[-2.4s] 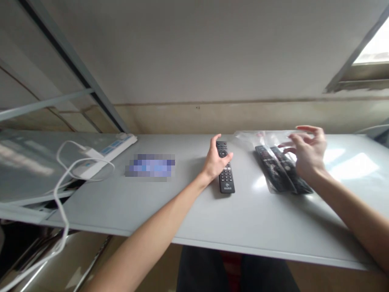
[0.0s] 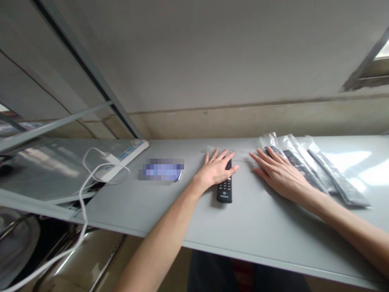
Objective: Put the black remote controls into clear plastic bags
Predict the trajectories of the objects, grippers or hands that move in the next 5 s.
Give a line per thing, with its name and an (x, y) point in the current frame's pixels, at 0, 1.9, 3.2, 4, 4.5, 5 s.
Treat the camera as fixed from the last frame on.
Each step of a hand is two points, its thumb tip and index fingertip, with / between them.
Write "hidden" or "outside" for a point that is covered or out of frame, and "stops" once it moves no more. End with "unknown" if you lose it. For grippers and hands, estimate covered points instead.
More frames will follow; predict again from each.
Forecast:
black remote control: (277, 157) (254, 145) (229, 143) (222, 177) (221, 173) (224, 179)
clear plastic bag: (273, 151) (244, 147) (292, 110) (264, 140) stops
left hand: (238, 168)/(235, 155) (240, 145)/(240, 151) (236, 147)/(232, 139) (252, 165)/(249, 141) (248, 170)/(256, 156) (258, 182)/(263, 168)
right hand: (256, 168)/(250, 154) (277, 144)/(274, 151) (327, 97)/(316, 104) (285, 139)/(297, 134) (291, 133)/(297, 131) (289, 136)/(295, 134)

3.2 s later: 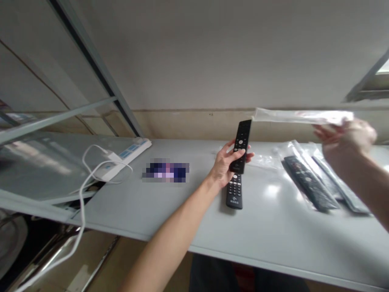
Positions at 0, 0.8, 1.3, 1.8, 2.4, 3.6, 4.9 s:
black remote control: (241, 147) (232, 180) (230, 176) (233, 182) (236, 191) (236, 185) (236, 185)
clear plastic bag: (301, 117) (277, 144) (284, 143) (285, 145) (280, 147) (264, 155) (264, 155)
left hand: (250, 152)/(243, 142) (262, 170)/(259, 145) (257, 174)/(265, 161) (268, 187)/(272, 173) (252, 166)/(260, 171) (227, 151)/(226, 147) (223, 153)/(226, 146)
right hand: (339, 107)/(327, 113) (296, 145)/(308, 141) (304, 140)/(309, 138) (302, 143)/(307, 141) (291, 147)/(289, 147) (271, 168)/(266, 153) (281, 160)/(277, 160)

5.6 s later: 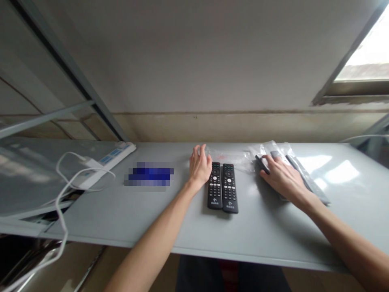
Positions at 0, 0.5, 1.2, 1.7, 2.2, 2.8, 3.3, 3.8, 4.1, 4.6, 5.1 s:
black remote control: (271, 175) (251, 156) (242, 169) (240, 153) (238, 148) (225, 147) (211, 142) (207, 147) (199, 147) (218, 144) (244, 158)
clear plastic bag: (268, 170) (247, 142) (233, 163) (235, 155) (232, 152) (247, 136) (252, 153) (248, 156) (213, 160) stops
left hand: (208, 156)/(206, 145) (209, 151)/(210, 143) (233, 155)/(230, 167) (212, 141)/(223, 150) (211, 143)/(216, 149) (214, 145)/(212, 152) (210, 144)/(209, 145) (205, 148)/(203, 147) (202, 148)/(198, 147) (220, 149)/(213, 145) (241, 171)/(237, 162)
right hand: (263, 170)/(263, 159) (246, 158)/(249, 145) (240, 170)/(235, 157) (266, 145)/(259, 154) (272, 127)/(277, 148) (293, 123)/(280, 121) (268, 144)/(269, 147) (255, 154)/(255, 160) (252, 157)/(251, 149) (240, 163)/(235, 157) (247, 158)/(245, 163)

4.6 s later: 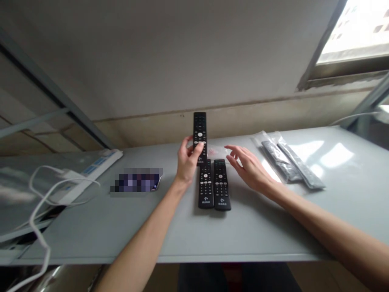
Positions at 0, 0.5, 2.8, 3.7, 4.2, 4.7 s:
black remote control: (200, 138) (230, 151) (239, 181) stops
black remote control: (301, 165) (301, 165) (305, 166) (264, 158) (233, 152) (222, 150)
clear plastic bag: (298, 161) (298, 161) (300, 163) (257, 154) (220, 146) (215, 150)
left hand: (205, 144)/(199, 141) (230, 165)/(225, 156) (221, 171)/(226, 172) (220, 171)/(226, 170) (209, 151)/(215, 150) (202, 142)/(199, 137)
right hand: (228, 156)/(224, 151) (234, 150)/(233, 156) (287, 158)/(297, 152) unknown

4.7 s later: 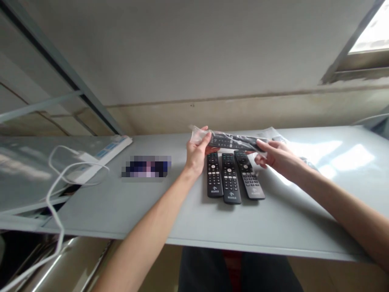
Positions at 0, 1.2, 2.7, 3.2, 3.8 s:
black remote control: (236, 142) (218, 125) (196, 135) (195, 136) (195, 139)
clear plastic bag: (230, 140) (301, 83) (239, 141) (221, 143) (221, 143)
left hand: (214, 132)/(210, 128) (213, 136)/(213, 136) (207, 137)/(202, 129) (207, 137)/(201, 130) (206, 139)/(200, 133)
right hand: (256, 141)/(249, 147) (350, 77)/(335, 78) (254, 142)/(263, 132) (253, 140)/(256, 127) (240, 151)/(233, 153)

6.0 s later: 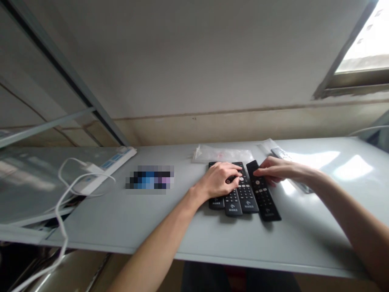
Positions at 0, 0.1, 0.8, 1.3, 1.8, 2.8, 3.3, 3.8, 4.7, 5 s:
black remote control: (289, 165) (289, 165) (289, 165) (289, 165) (282, 145) (230, 118) hidden (201, 139) (207, 140) (206, 139)
clear plastic bag: (284, 161) (284, 161) (284, 161) (284, 161) (274, 137) (223, 118) hidden (227, 117) (237, 140) (245, 133)
left hand: (239, 180)/(248, 181) (239, 181)/(248, 180) (242, 184)/(253, 175) (244, 187)/(248, 179) (246, 189)/(251, 182) (227, 149)/(224, 151) (211, 144)/(215, 146) (215, 144)/(216, 147) (214, 150)/(207, 142) (211, 148)/(208, 146)
right hand: (253, 172)/(268, 179) (251, 174)/(266, 182) (245, 174)/(268, 193) (270, 149)/(272, 151) (273, 155)/(275, 144) (268, 146)/(265, 148) (273, 136)/(277, 155) (286, 102)/(287, 111) (271, 141)/(270, 145) (267, 141)/(265, 140)

